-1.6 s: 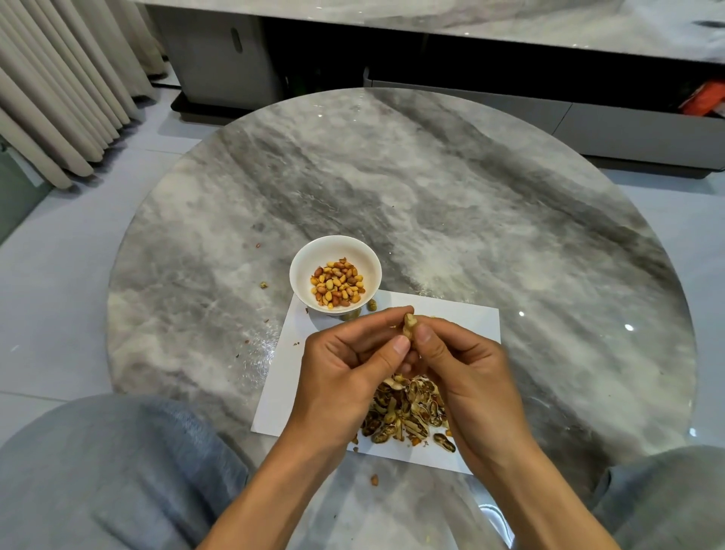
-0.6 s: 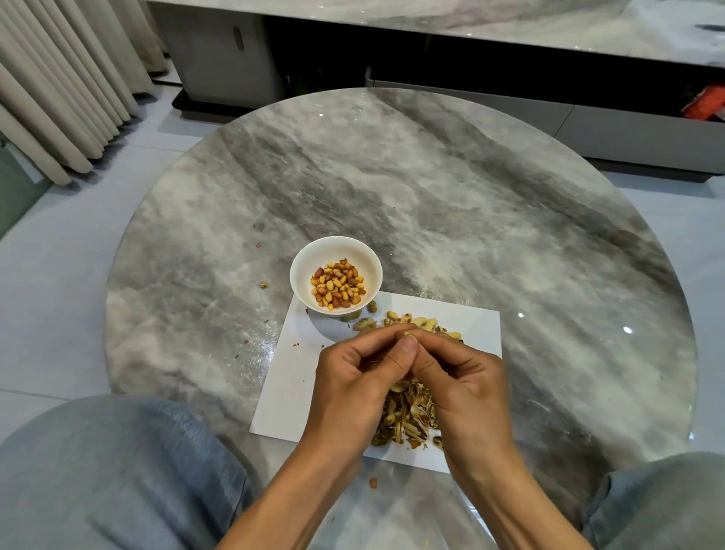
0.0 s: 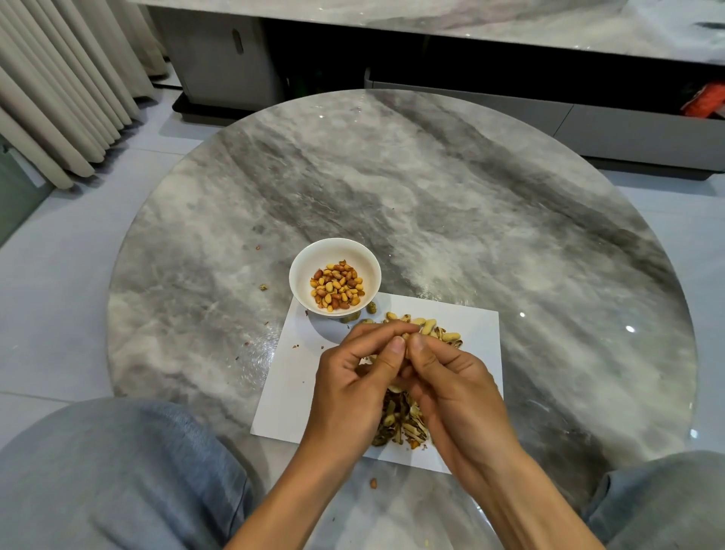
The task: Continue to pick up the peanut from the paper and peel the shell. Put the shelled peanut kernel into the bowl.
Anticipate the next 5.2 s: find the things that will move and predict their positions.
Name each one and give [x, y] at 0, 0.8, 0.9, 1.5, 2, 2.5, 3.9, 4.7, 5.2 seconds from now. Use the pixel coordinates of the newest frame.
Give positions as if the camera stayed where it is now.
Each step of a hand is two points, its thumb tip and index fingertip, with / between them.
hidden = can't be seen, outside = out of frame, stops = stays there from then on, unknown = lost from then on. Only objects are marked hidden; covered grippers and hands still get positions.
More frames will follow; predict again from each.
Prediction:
peanut in shell: [407, 339] [410, 331] [411, 338] [399, 350] [405, 345] hidden hidden [393, 350] hidden
left hand: [399, 340]/[417, 324] [411, 345]/[416, 316] [411, 351]/[417, 318] [407, 353]/[419, 313] [410, 348]/[412, 324] [400, 352]/[412, 323] [394, 355]/[413, 328] [395, 359]/[411, 337] [390, 371]/[391, 327]
right hand: [409, 342]/[381, 345] [412, 334]/[393, 325] [415, 336]/[397, 327] [400, 352]/[393, 342] [409, 346]/[407, 333] [407, 347]/[391, 335] [395, 361]/[381, 347] [413, 333]/[405, 324] [386, 384]/[372, 368]

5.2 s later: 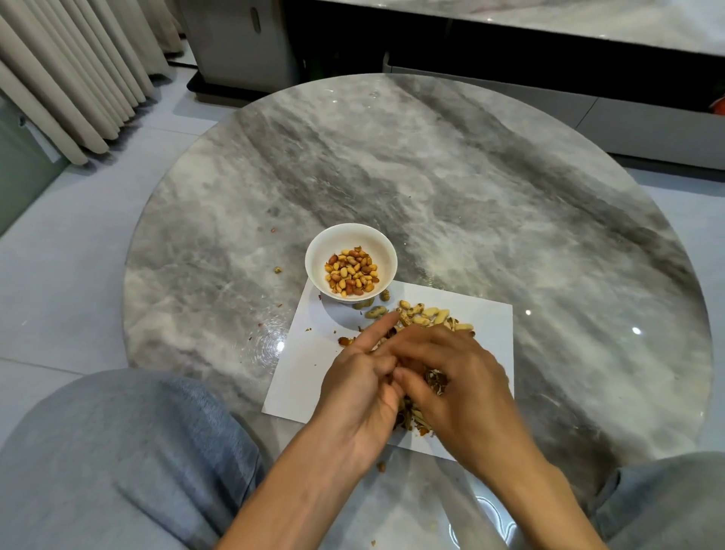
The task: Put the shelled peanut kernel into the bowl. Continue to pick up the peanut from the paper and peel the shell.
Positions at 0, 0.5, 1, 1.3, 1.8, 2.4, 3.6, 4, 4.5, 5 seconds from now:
peanut kernel: [406, 355] [411, 345] [430, 339] [431, 341] [429, 335] [423, 340] hidden hidden hidden hidden
peanut kernel: hidden hidden hidden hidden hidden hidden hidden [362, 359] [382, 352] [404, 344]
left hand: [404, 358]/[406, 315] [384, 368]/[399, 326] [429, 341]/[436, 320] [421, 340]/[431, 328] [419, 339]/[430, 326] [418, 344]/[429, 329] [415, 341]/[428, 325] [336, 300]/[376, 302] [350, 293]/[398, 289] [378, 294]/[408, 282]
right hand: [401, 370]/[388, 353] [417, 348]/[414, 339] [431, 329]/[421, 348] [434, 331]/[419, 355] [431, 337]/[420, 336] [426, 340]/[419, 330] [428, 329]/[405, 331] [395, 229]/[380, 222] [382, 353]/[384, 354] [412, 344]/[409, 357]

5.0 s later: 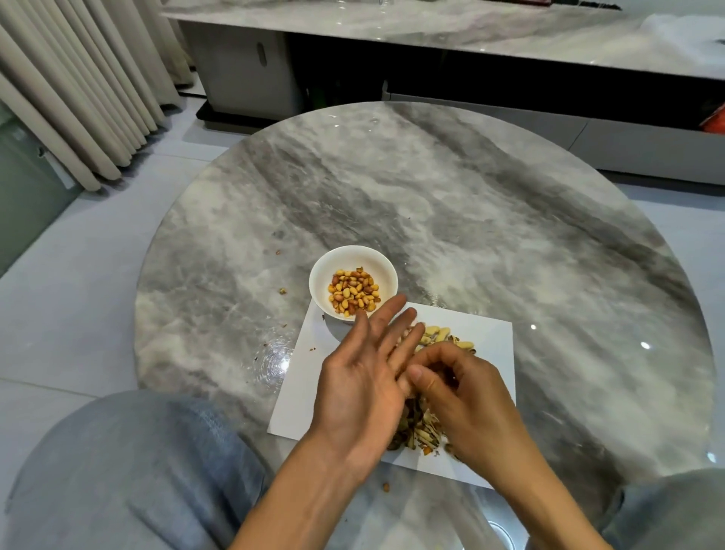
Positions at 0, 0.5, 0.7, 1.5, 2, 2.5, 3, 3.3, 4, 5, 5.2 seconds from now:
peanut kernel: [405, 363] [429, 354] [430, 355] [430, 357] [428, 350] hidden hidden hidden hidden hidden hidden
peanut in shell: hidden hidden hidden hidden hidden [466, 346] [461, 348] [456, 343] [437, 331] [429, 343] [428, 341]
left hand: [379, 314]/[408, 302] [428, 360]/[433, 333] [429, 357]/[437, 332] [412, 352]/[418, 324] [426, 356]/[438, 333] [369, 287]/[369, 268] [373, 329]/[378, 317] [402, 347]/[408, 333] [430, 346]/[427, 329] [433, 353]/[437, 313] [442, 348]/[439, 328]
right hand: [412, 363]/[410, 376] [430, 341]/[425, 367] [431, 343]/[423, 369] [439, 351]/[425, 347] [433, 356]/[421, 347] [494, 332]/[483, 323] [465, 347]/[464, 343] [458, 346]/[455, 340] [435, 344]/[425, 328] [432, 342]/[409, 335] [427, 346]/[411, 334]

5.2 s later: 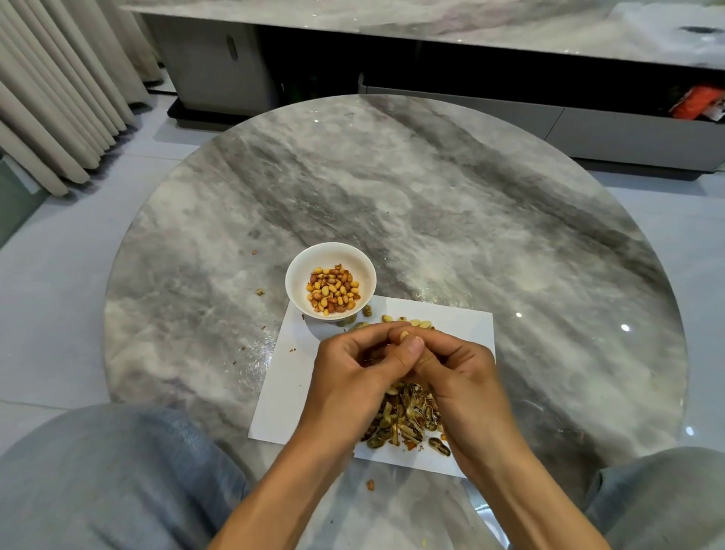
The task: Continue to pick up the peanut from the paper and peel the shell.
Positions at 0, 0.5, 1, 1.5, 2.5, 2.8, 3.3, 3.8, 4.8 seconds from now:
peanut in shell: [406, 337] [409, 335] [407, 349] [408, 335] [396, 331] [411, 341] [381, 351] [405, 332] hidden
left hand: [419, 343]/[416, 323] [409, 346]/[413, 312] [409, 356]/[419, 323] [407, 350]/[403, 320] [396, 339]/[401, 324] [392, 341]/[400, 328] [378, 337]/[399, 323] [383, 345]/[395, 330] [353, 326]/[389, 328]
right hand: [406, 342]/[388, 330] [406, 340]/[397, 326] [409, 354]/[403, 347] [415, 338]/[409, 335] [399, 335]/[399, 327] [413, 328]/[412, 324] [389, 360]/[379, 346] [410, 335]/[409, 346] [405, 347]/[399, 335]

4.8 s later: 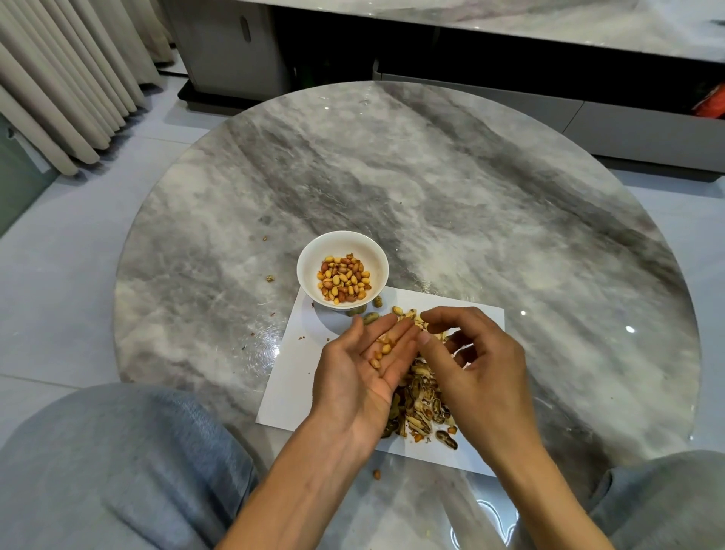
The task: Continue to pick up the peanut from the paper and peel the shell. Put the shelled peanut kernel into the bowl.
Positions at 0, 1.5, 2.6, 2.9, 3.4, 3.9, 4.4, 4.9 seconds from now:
shelled peanut kernels: [382, 352] [379, 353] [422, 339] [425, 340] [397, 282] [370, 225] hidden hidden
left hand: [365, 316]/[401, 319] [363, 307]/[410, 314] [421, 345]/[433, 316] [424, 340]/[431, 317] [430, 358]/[441, 351] [339, 307]/[353, 292] [392, 345]/[399, 331] [396, 341]/[397, 328]
right hand: [417, 339]/[412, 326] [383, 360]/[374, 356] [424, 329]/[421, 351] [426, 328]/[432, 350] [423, 340]/[391, 340] [386, 202]/[348, 210] [447, 332]/[438, 328] [426, 353]/[427, 353]

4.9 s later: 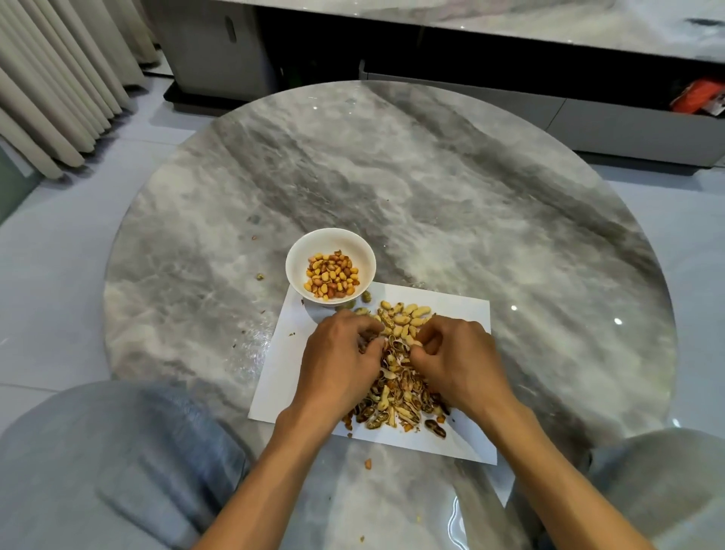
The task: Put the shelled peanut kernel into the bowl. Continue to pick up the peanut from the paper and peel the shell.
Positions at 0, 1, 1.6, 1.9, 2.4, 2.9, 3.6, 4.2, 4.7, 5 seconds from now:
left hand: [384, 334]/[385, 321] [412, 319]/[422, 307] [405, 311]/[417, 298] [400, 312]/[415, 301] [420, 316]/[410, 296] [413, 320]/[421, 305] [412, 336]/[420, 304] [409, 324]/[409, 294] [404, 320]/[403, 303] [411, 320]/[416, 300]
right hand: [414, 346]/[415, 345] [414, 323]/[393, 328] [408, 314]/[390, 335] [407, 318]/[386, 325] [403, 322]/[385, 311] [403, 325]/[389, 311] [413, 328]/[402, 323] [422, 315]/[407, 311] [407, 322]/[397, 327] [408, 318]/[410, 347]

